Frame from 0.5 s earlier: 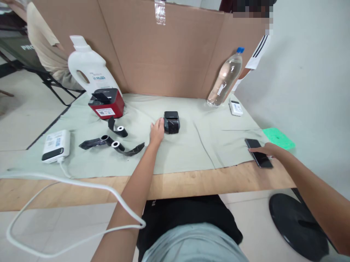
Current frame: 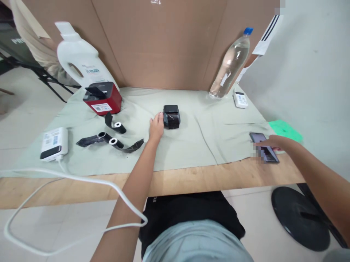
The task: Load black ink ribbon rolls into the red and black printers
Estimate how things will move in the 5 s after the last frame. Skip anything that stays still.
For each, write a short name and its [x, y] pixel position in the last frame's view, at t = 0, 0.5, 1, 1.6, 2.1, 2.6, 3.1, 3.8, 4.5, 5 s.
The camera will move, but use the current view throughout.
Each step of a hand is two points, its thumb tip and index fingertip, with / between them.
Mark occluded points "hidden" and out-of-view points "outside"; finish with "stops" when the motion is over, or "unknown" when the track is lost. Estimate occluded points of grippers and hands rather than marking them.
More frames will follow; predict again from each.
small black printer: [171, 116] [171, 116] [172, 117] [172, 113] [172, 113] [172, 111] [171, 106] [170, 111] [173, 111] [174, 108]
black ink ribbon roll: [119, 127] [119, 127] [119, 127] [119, 127] [119, 127] [119, 127] [119, 127] [118, 122] [179, 98] [171, 108]
black ink ribbon roll: hidden hidden hidden [172, 111] [171, 112] [172, 107] [123, 100] [124, 114] [128, 116] [128, 116]
left hand: [160, 114]/[164, 113] [162, 113]/[164, 111] [162, 114]/[163, 109] [163, 113]/[164, 109] [163, 113]/[164, 109] [164, 114]/[165, 109] [164, 115]/[166, 111] [163, 113]/[165, 108] [165, 113]/[162, 107] [170, 118]/[168, 119]

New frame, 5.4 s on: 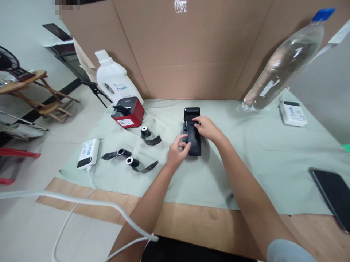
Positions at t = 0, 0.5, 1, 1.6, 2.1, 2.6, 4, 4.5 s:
left hand: [190, 143]/[188, 137] [192, 145]/[190, 137] [192, 146]/[192, 139] [191, 151]/[196, 151] [191, 152]/[197, 151] [192, 152]/[198, 151] [182, 143]/[180, 139] [179, 140]/[174, 138]
right hand: [196, 125]/[190, 122] [196, 126]/[194, 120] [194, 119]/[196, 116] [192, 128]/[191, 123] [184, 129]/[189, 123] [190, 130]/[191, 122] [188, 130]/[192, 122] [180, 139]/[190, 122]

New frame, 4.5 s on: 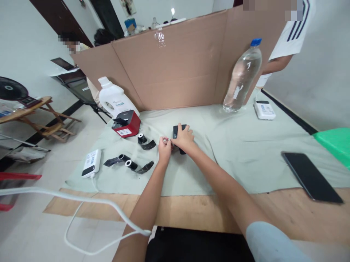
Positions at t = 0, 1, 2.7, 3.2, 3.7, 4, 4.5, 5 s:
small black printer: [180, 138] [243, 125] stops
red printer with black lid: [126, 124] [126, 124] [164, 113] [183, 136] stops
right hand: [171, 139]/[179, 125] [233, 123]/[244, 113] [160, 129]/[171, 111] [181, 149]/[191, 134] stops

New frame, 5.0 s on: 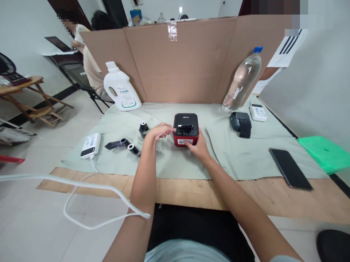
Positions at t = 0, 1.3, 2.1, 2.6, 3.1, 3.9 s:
black ink ribbon roll: hidden [186, 127] [184, 121] hidden hidden [128, 127]
left hand: [178, 132]/[171, 132] [180, 133]/[170, 131] [183, 127]/[185, 123] unknown

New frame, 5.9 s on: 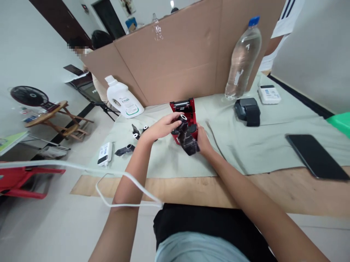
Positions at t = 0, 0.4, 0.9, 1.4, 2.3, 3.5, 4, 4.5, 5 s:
small black printer: [247, 111] [247, 111] [247, 111] [247, 111] [247, 111] [247, 111] [247, 111] [215, 120] [183, 129]
red printer with black lid: [185, 124] [184, 124] [184, 123] [183, 123] [185, 127] [134, 112] [134, 118] stops
black ink ribbon roll: [183, 122] [184, 125] [185, 129] [181, 125] hidden hidden hidden hidden hidden
left hand: [182, 123]/[186, 117] [186, 123]/[191, 121] [187, 133]/[188, 124] [183, 139]/[190, 134] [178, 137]/[176, 125] [128, 115]/[130, 109] [123, 119]/[122, 115] [186, 151]/[189, 142] [188, 162]/[192, 152]
right hand: [185, 139]/[192, 123] [185, 140]/[193, 122] [191, 134]/[194, 122] [189, 104]/[190, 103] [193, 123]/[194, 116] [137, 119]/[136, 105] [148, 119]/[149, 109] unknown

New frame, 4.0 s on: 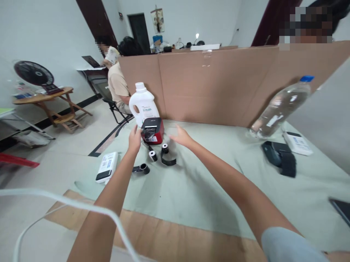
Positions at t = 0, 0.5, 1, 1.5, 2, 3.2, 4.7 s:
small black printer: [279, 156] [245, 158] [210, 161] [212, 168] [210, 166] [211, 162] [212, 160]
black ink ribbon roll: hidden hidden hidden hidden hidden [212, 160] [154, 181]
left hand: [143, 130]/[142, 125] [212, 190]/[216, 178] [218, 209]/[221, 194] [200, 159]/[200, 159] [202, 159]/[200, 162] [202, 152]/[204, 148] [155, 184]/[153, 181]

